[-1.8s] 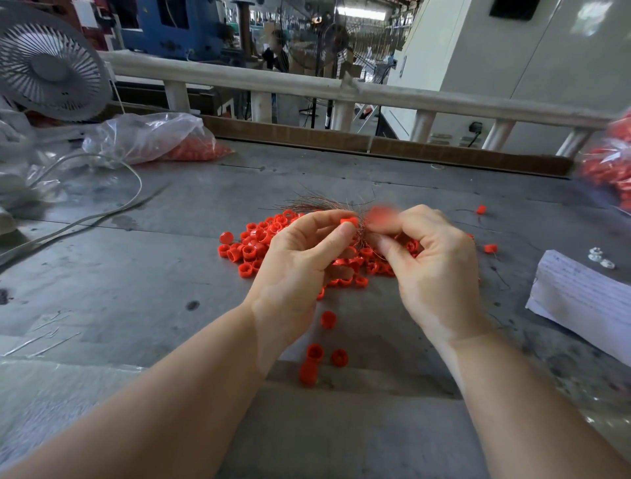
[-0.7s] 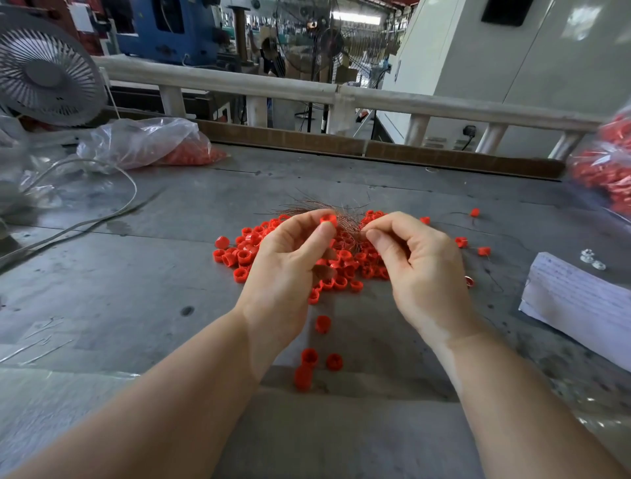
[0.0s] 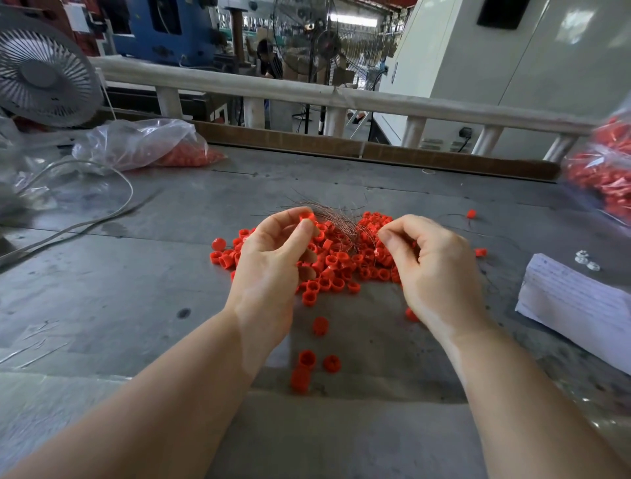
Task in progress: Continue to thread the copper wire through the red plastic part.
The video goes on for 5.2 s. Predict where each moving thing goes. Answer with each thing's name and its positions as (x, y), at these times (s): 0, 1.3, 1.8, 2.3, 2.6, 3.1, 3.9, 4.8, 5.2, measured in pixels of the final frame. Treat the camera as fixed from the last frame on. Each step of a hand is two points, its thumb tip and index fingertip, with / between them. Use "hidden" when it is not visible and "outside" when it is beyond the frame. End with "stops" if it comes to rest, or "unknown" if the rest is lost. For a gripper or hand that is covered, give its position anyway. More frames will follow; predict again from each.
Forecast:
red plastic cap: (308, 218) (458, 241) (458, 241) (458, 241) hidden hidden hidden hidden hidden
thin copper wire: hidden hidden hidden hidden (385, 252) (387, 253) (358, 246) (372, 231) (372, 234)
left hand: (310, 220)/(314, 211) (324, 241)/(332, 251) (329, 269)/(327, 265) (335, 263)/(330, 243) (340, 257)/(340, 247) (338, 246)/(341, 240) (325, 246)/(341, 240) (347, 252)/(360, 241) (345, 253)/(356, 233)
right hand: (380, 228)/(378, 237) (444, 234)/(444, 223) (344, 286)/(342, 278) (354, 276)/(350, 270) (397, 250)/(388, 251) (397, 258)/(391, 252) (367, 246)/(361, 246) (383, 213)/(379, 215) (389, 211)/(382, 198)

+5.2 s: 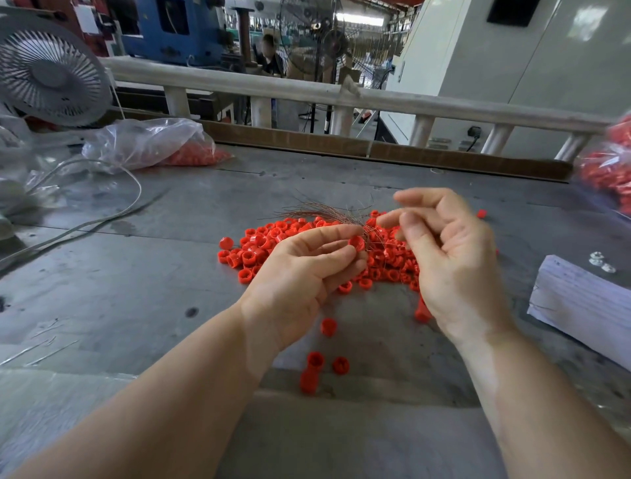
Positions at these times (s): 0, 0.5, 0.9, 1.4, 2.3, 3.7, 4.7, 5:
red plastic cap: (357, 243) (359, 237) (359, 236) (355, 235) (357, 232) stops
thin copper wire: (384, 234) (384, 235) (414, 227) (381, 227) (375, 229) stops
left hand: (355, 253)/(367, 233) (360, 250)/(371, 229) (358, 249)/(364, 228) (361, 246)/(364, 229) (358, 247)/(363, 221) (360, 250)/(369, 227) (354, 238)/(371, 221) (355, 242)/(371, 225)
right hand: (401, 210)/(393, 197) (413, 204)/(405, 190) (483, 186)/(466, 180) (397, 219)/(382, 219) (375, 228)/(372, 228) (376, 234)/(369, 234) (375, 232)/(370, 233) (374, 230)/(370, 227)

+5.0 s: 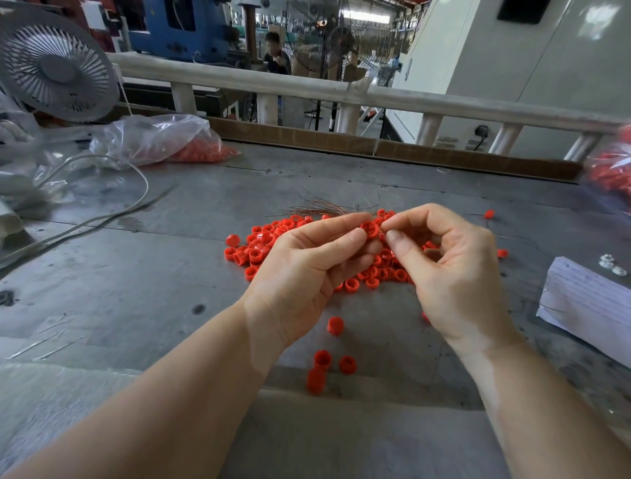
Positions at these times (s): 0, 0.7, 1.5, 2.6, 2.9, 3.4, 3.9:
right hand: (383, 229)/(379, 226) (384, 226)/(383, 224) (384, 229)/(381, 226) (375, 238)/(375, 239) stops

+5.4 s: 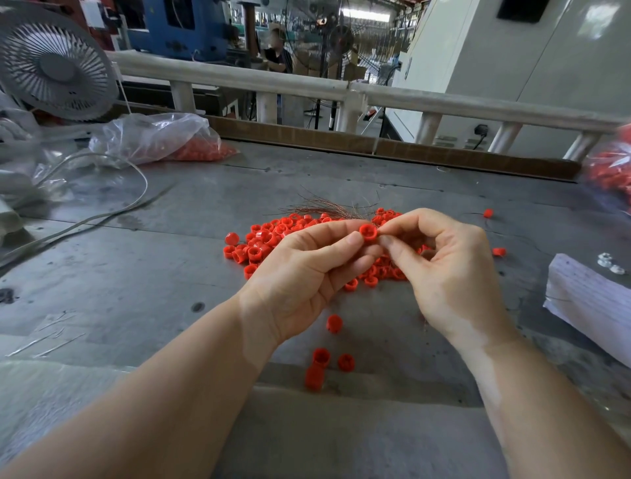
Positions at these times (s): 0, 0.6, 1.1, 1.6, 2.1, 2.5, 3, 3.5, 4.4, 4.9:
red plastic cap: (368, 232) (370, 229) (368, 229) (367, 237) (370, 240) (371, 239) (362, 235) (359, 233) (362, 251) (361, 260)
thin copper wire: (380, 235) (383, 238) (382, 243) (373, 248) (371, 260) (366, 287) (371, 253) (370, 251) (370, 255) (366, 264)
left hand: (363, 241)/(379, 231) (365, 234)/(385, 223) (365, 234)/(381, 225) (363, 245)/(374, 232) (366, 251)/(379, 235) (367, 249)/(379, 234) (359, 241)/(373, 230) (356, 239)/(367, 228) (358, 250)/(367, 241) (358, 261)/(364, 257)
right hand: (375, 235)/(372, 236) (383, 245)/(379, 230) (381, 252)/(378, 252) (357, 249)/(358, 218) (362, 246)/(363, 224) (363, 243)/(363, 224) (365, 243)/(350, 226) (368, 259)/(358, 237) (366, 254)/(363, 255) (365, 269)/(359, 268)

